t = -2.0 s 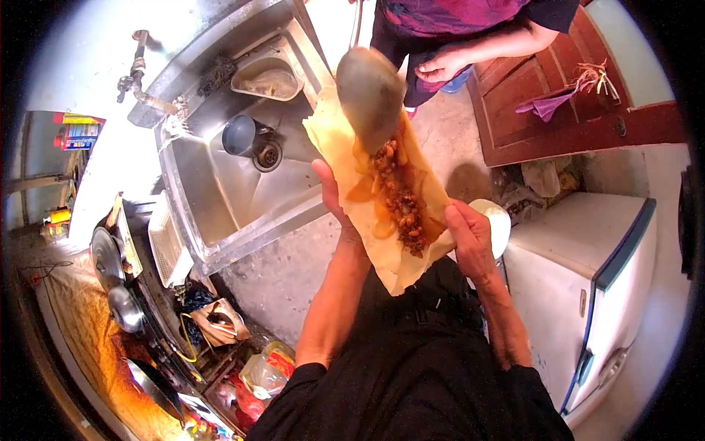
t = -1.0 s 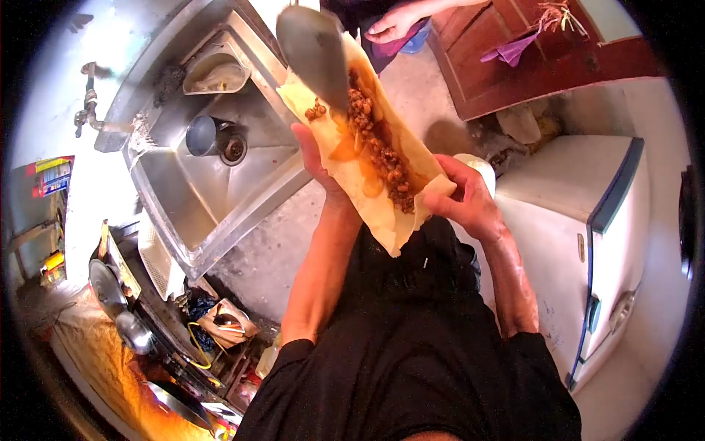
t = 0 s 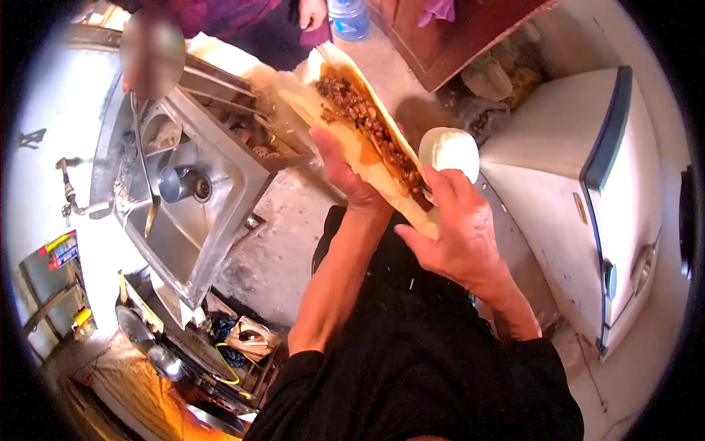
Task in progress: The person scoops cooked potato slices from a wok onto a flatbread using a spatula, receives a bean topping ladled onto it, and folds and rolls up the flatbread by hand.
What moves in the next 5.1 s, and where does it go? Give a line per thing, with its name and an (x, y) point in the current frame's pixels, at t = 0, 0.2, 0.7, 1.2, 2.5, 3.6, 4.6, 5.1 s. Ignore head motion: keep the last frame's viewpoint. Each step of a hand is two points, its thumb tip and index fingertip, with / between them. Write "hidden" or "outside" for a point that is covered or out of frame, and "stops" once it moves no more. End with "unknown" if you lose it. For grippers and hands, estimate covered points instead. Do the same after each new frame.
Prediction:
flatbread with potato and bean filling: (363, 135) (403, 145) (495, 213) (600, 284) (628, 369) (447, 182) hidden hidden
left hand: (303, 140)/(360, 103) (342, 157)/(399, 115) (490, 260)/(507, 187) (598, 332)/(627, 287) (619, 414)/(630, 393) (380, 405)/(254, 358) unknown
right hand: (409, 227)/(427, 166) (459, 239)/(467, 205) (523, 296)/(540, 272) (621, 297)/(632, 288) (654, 298)/(664, 287) (463, 50)/(433, 7) unknown

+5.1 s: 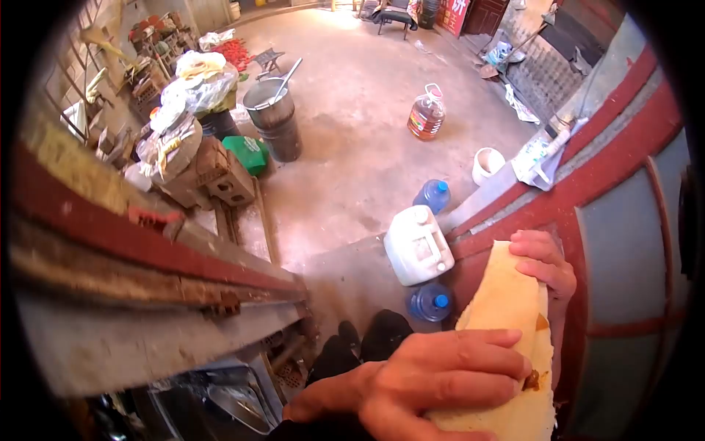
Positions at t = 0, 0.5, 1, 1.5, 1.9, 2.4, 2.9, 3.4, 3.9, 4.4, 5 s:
flatbread with potato and bean filling: (504, 347) (449, 101) (456, 56) (447, 53) (478, 57) (507, 58) (531, 63) (562, 85) (589, 101) (607, 119) (634, 145)
left hand: (488, 434)/(486, 431) (448, 91)/(439, 82) (435, 33)/(443, 37) (430, 30)/(439, 37) (477, 40)/(477, 40) (507, 45)/(509, 45) (534, 57)/(538, 56) (562, 84)/(564, 85) (588, 100)/(591, 102) (608, 114)/(612, 121) (633, 145)/(636, 148)
right hand: (512, 285)/(518, 267) (455, 111)/(457, 100) (465, 79)/(468, 71) (456, 78)/(462, 73) (484, 79)/(489, 78) (515, 78)/(519, 76) (544, 79)/(546, 76) (571, 98)/(573, 95) (594, 109)/(597, 108) (610, 125)/(613, 124) (636, 151)/(641, 153)

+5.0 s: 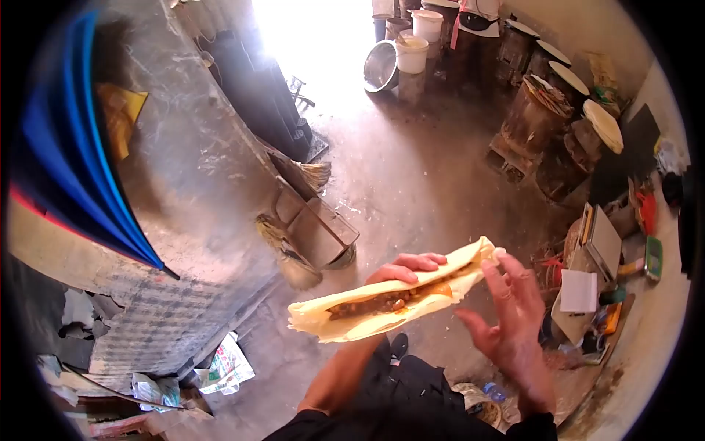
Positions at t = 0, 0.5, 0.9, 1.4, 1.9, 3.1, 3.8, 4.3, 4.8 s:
flatbread with potato and bean filling: (391, 298) (400, 116) (382, 54) (351, 15) outside outside outside outside outside
left hand: (407, 316)/(416, 282) (420, 106)/(417, 92) (396, 46)/(392, 38) (352, 12)/(345, 8) outside outside outside outside outside
right hand: (462, 307)/(484, 261) (437, 114)/(429, 90) (406, 49)/(401, 39) (369, 15)/(362, 10) outside outside outside outside outside

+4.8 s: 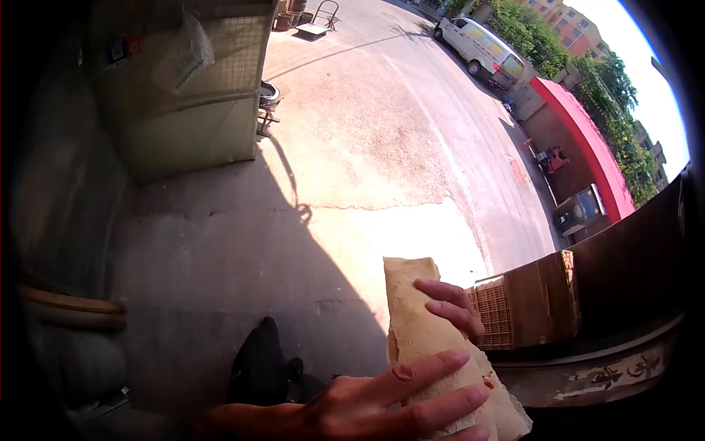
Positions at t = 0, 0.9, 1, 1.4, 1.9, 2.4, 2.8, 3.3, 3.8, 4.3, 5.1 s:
flatbread with potato and bean filling: (441, 353) (409, 65) (406, 56) (382, 42) (351, 28) (341, 25) (331, 23) (318, 13) (298, 3) outside outside
left hand: (468, 435)/(488, 432) (421, 78)/(422, 61) (417, 66)/(417, 51) (388, 43)/(387, 33) (347, 21)/(347, 17) (342, 22)/(339, 18) (334, 20)/(336, 20) (321, 12)/(322, 10) (298, 1)/(300, 1) outside outside
right hand: (428, 340)/(426, 304) (396, 71)/(405, 62) (395, 62)/(401, 55) (375, 49)/(379, 43) (349, 34)/(347, 33) (348, 29)/(345, 25) (339, 23)/(337, 19) (324, 12)/(323, 10) (304, 5)/(302, 2) outside outside

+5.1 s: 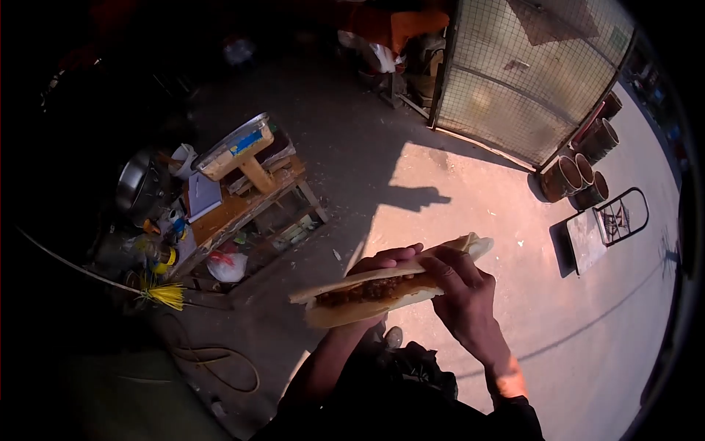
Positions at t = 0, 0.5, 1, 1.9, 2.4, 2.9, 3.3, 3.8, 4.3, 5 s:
flatbread with potato and bean filling: (386, 288) (373, 91) (358, 40) (306, 8) outside outside outside outside outside (241, 2)
left hand: (366, 283)/(391, 264) (358, 92)/(372, 79) (352, 38)/(358, 33) (306, 5)/(306, 2) outside outside outside outside outside outside/(240, 0)
right hand: (435, 282)/(427, 257) (406, 110)/(396, 75) (383, 45)/(371, 31) (319, 7)/(314, 3) outside outside outside outside outside outside

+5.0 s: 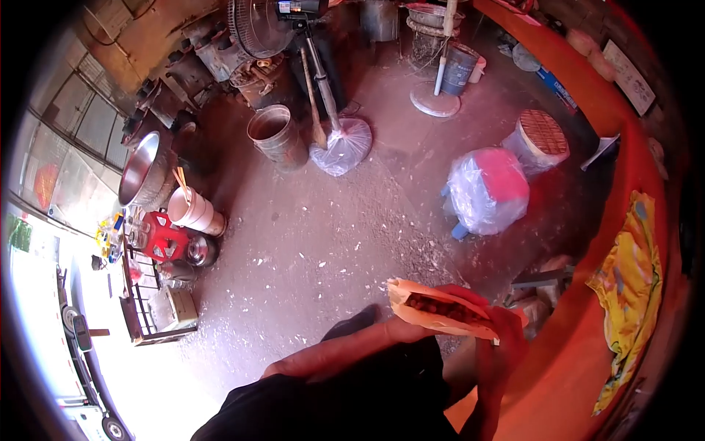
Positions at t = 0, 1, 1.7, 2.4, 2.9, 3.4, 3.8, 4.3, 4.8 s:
flatbread with potato and bean filling: (449, 311) (465, 235) (407, 174) (434, 179) (433, 182) (420, 184) (406, 208) (402, 265) (448, 295)
plastic-covered stool with red top: (487, 192) (487, 192) (487, 192) (487, 192) (487, 196) (485, 232) (465, 301) (419, 358) (385, 364)
left hand: (460, 326)/(479, 300) (481, 243)/(485, 231) (411, 181)/(407, 175) (429, 175)/(428, 169) (425, 170)/(426, 171) (414, 176)/(418, 175) (405, 205)/(404, 201) (403, 259)/(403, 257) (459, 283)/(460, 287)
right hand: (483, 327)/(491, 310) (485, 247)/(499, 212) (502, 227)/(496, 235) (501, 192)/(498, 205) (502, 188)/(502, 197) (503, 236)/(500, 240) (467, 323)/(466, 323) (407, 385)/(409, 384) (369, 388)/(367, 386)

